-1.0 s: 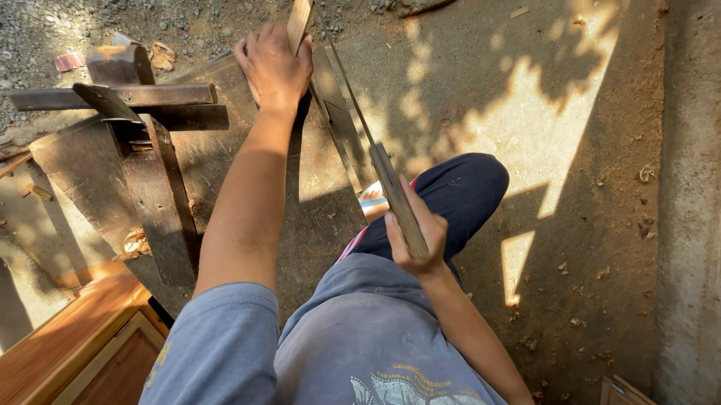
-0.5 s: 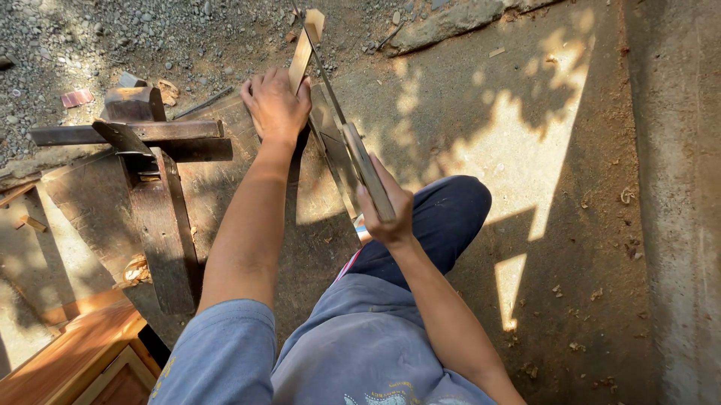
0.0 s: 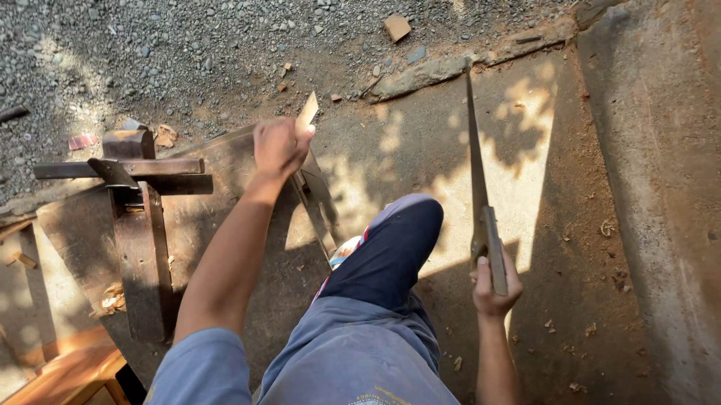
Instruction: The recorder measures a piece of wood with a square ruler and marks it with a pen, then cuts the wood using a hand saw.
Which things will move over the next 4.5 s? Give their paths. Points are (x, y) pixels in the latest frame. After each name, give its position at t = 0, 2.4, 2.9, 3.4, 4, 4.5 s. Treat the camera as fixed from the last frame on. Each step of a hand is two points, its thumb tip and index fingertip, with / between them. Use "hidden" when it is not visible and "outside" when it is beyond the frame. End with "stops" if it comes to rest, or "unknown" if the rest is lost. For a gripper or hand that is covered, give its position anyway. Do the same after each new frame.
long narrow wood strip: (304, 119) outside outside outside outside outside
hand saw with wooden handle: (480, 197) hidden hidden outside outside outside
left hand: (307, 128)/(297, 128) outside outside outside outside outside

